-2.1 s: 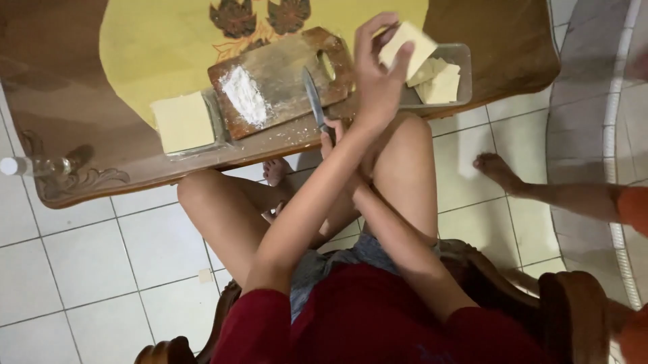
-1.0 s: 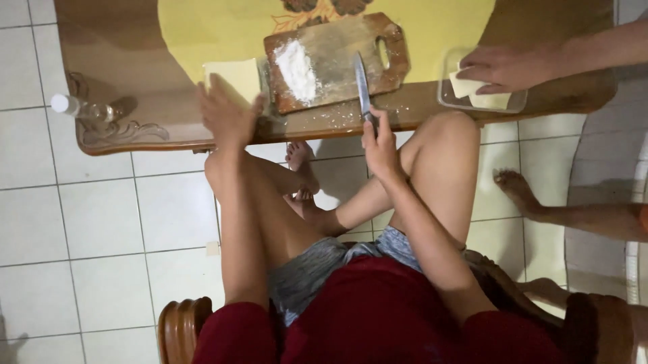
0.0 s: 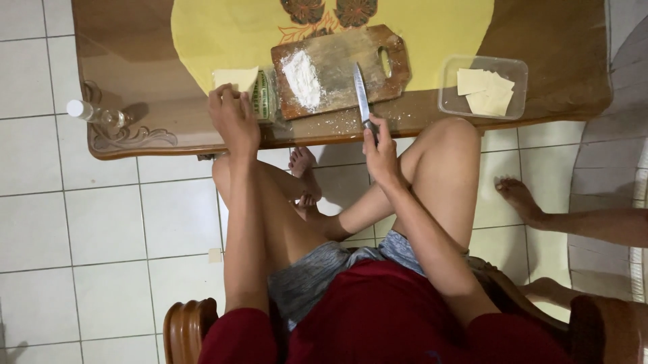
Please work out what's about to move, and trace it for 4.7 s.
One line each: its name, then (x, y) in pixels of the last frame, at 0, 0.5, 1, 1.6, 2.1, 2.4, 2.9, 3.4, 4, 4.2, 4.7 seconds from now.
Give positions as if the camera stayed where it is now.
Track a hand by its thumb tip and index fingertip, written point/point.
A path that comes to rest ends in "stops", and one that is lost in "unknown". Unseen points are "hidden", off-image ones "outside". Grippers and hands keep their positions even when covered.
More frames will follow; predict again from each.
kitchen knife with dark handle: (363, 105) (362, 104) (362, 105) (362, 104) (361, 105) (361, 104) (362, 104) (362, 104) (359, 99) (361, 75) (388, 45)
square pale yellow dough wrapper: (236, 87) (239, 88) (239, 89) (240, 88) (241, 90) (240, 91) (240, 91) (245, 87) (274, 82) (322, 83) (355, 69)
left hand: (245, 93)/(242, 100) (254, 105)/(248, 100) (263, 113)/(249, 105) (260, 109)/(249, 103) (247, 113)/(229, 101) (248, 114)/(215, 94) (236, 107)/(205, 90) (220, 93)/(216, 85) (250, 86)/(235, 75) (297, 77)/(283, 62) (310, 74)/(331, 53)
right hand: (368, 132)/(368, 118) (368, 132)/(367, 118) (368, 132)/(367, 118) (368, 131)/(366, 118) (367, 132)/(365, 119) (367, 131)/(366, 118) (367, 130)/(366, 118) (367, 130)/(365, 119) (366, 126)/(364, 111) (369, 106)/(376, 79) (372, 89)/(404, 49)

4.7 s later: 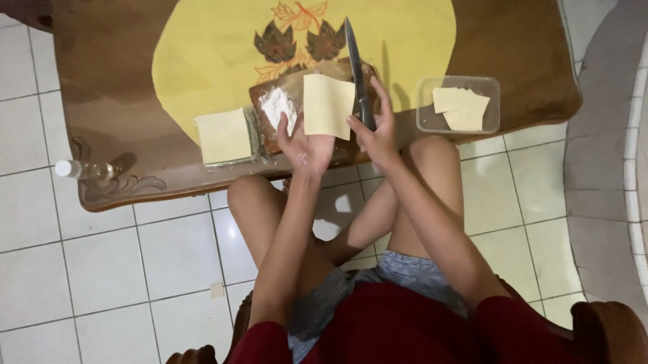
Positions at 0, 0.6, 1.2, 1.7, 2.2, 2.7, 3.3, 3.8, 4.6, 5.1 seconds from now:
kitchen knife with dark handle: (358, 79) (359, 88) (321, 115) (322, 115) (325, 117) (320, 125) (321, 124) (331, 115) (336, 103) (312, 132)
square pale yellow dough wrapper: (328, 106) (328, 105) (310, 113) (307, 115) (309, 116) (308, 120) (313, 116) (311, 118) (313, 120) (310, 125)
left hand: (287, 112)/(306, 91) (319, 114)/(320, 92) (308, 107)/(310, 90) (305, 116)/(311, 96) (307, 121)/(312, 109) (306, 116)/(312, 101) (308, 118)/(314, 110) (305, 118)/(314, 108) (305, 116)/(312, 105) (304, 115)/(310, 101)
right hand: (349, 121)/(374, 81) (347, 126)/(376, 89) (350, 138)/(332, 120) (347, 136)/(326, 121) (344, 133)/(327, 117) (341, 141)/(322, 127) (345, 133)/(329, 119) (344, 130)/(326, 116) (344, 127)/(332, 112) (337, 138)/(324, 125)

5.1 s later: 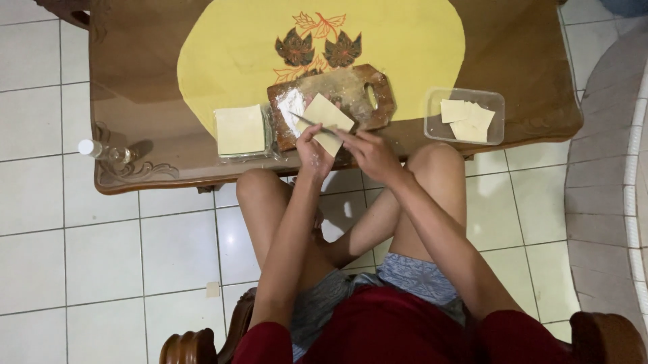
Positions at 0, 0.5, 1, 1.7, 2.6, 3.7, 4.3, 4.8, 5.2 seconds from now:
kitchen knife with dark handle: (326, 130) (354, 108) (350, 113) (359, 102) (336, 123) (337, 119) (388, 83) (385, 74) (336, 110)
square pale yellow dough wrapper: (324, 123) (327, 123) (324, 120) (327, 121) (318, 119) (316, 116) (344, 117) (345, 122) (316, 106)
left hand: (320, 113)/(326, 101) (322, 119)/(329, 110) (320, 109)/(328, 99) (319, 117)/(327, 109) (308, 108)/(315, 95) (305, 110)/(312, 96) (330, 127)/(334, 108) (337, 116)/(351, 121) (304, 103)/(322, 103)
right hand: (349, 138)/(338, 125) (356, 128)/(346, 115) (359, 124)/(350, 110) (360, 121)/(352, 107) (353, 137)/(337, 122) (352, 137)/(338, 123) (364, 118)/(387, 94) (375, 105)/(391, 82) (351, 131)/(355, 99)

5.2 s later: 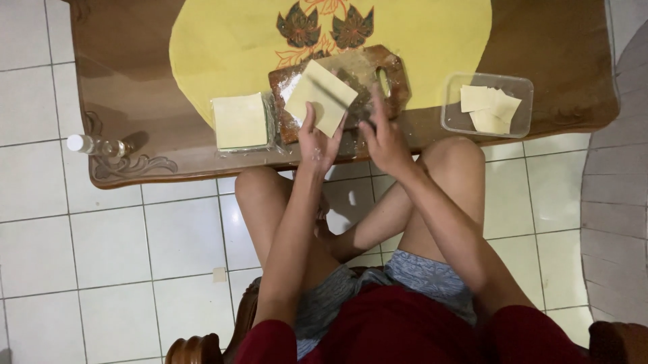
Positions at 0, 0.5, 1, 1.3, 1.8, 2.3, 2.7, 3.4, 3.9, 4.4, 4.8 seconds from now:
kitchen knife with dark handle: (342, 103) (344, 112) (348, 102) (342, 108) (340, 111) (360, 92) (352, 97) (359, 96) (360, 85) (416, 65) (390, 72)
square pale yellow dough wrapper: (320, 97) (321, 100) (321, 99) (318, 100) (319, 101) (319, 100) (322, 100) (326, 102) (328, 102) (358, 111) (337, 111)
left hand: (307, 95)/(326, 94) (305, 94)/(330, 88) (305, 93)/(329, 86) (303, 91)/(327, 85) (303, 90)/(329, 84) (305, 94)/(328, 90) (307, 95)/(329, 90) (312, 94)/(333, 93) (315, 95)/(332, 94) (319, 105)/(343, 93) (333, 109)/(338, 101)
right hand: (358, 127)/(363, 91) (360, 121)/(368, 89) (356, 124)/(362, 93) (352, 125)/(358, 92) (358, 123)/(365, 92) (362, 118)/(367, 90) (359, 120)/(364, 92) (364, 116)/(371, 88) (376, 110)/(387, 81) (388, 102)/(426, 73) (386, 105)/(405, 78)

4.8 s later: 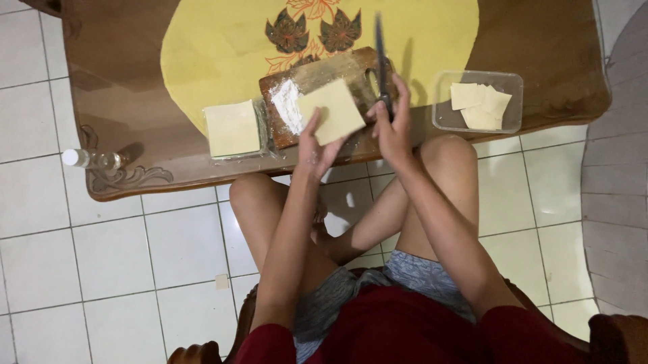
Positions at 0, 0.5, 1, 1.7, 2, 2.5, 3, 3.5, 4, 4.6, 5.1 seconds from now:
kitchen knife with dark handle: (382, 71) (320, 117) (345, 100) (368, 81) (377, 74) (404, 90) (372, 92) (334, 119) (339, 115) (340, 107) (327, 120)
square pale yellow dough wrapper: (331, 111) (308, 102) (313, 104) (328, 108) (333, 110) (382, 82) (337, 106) (337, 101) (326, 105) (317, 107) (315, 107)
left hand: (326, 110)/(332, 102) (295, 96)/(312, 89) (298, 99)/(315, 94) (317, 101)/(322, 100) (320, 107)/(327, 102) (330, 108)/(350, 91) (329, 111)/(330, 102) (335, 136)/(336, 112) (336, 125)/(326, 107) (333, 118)/(322, 96) (330, 116)/(324, 98)
right hand: (379, 104)/(397, 76) (354, 131)/(337, 110) (355, 126)/(343, 105) (355, 118)/(361, 99) (356, 116)/(366, 98) (388, 101)/(402, 99) (362, 116)/(364, 124) (351, 129)/(351, 138) (347, 123)/(354, 126) (349, 116)/(360, 134) (343, 125)/(350, 132)

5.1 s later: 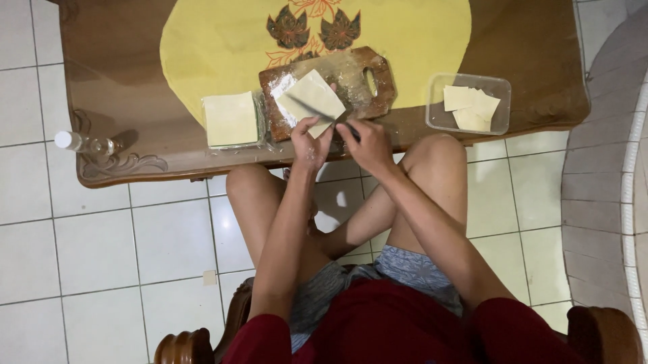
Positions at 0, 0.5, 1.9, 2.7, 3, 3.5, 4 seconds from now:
kitchen knife with dark handle: (322, 115) (338, 111) (328, 112) (349, 103) (345, 102) (347, 106) (323, 113)
left hand: (326, 111)/(320, 94) (325, 117)/(319, 99) (315, 108)/(313, 96) (294, 97)/(308, 93) stops
right hand: (338, 120)/(344, 128) (344, 115)/(349, 129) (345, 120)/(348, 132) (348, 114)/(352, 125) (346, 118)/(351, 129) (347, 120)/(352, 127) (335, 133)/(340, 129)

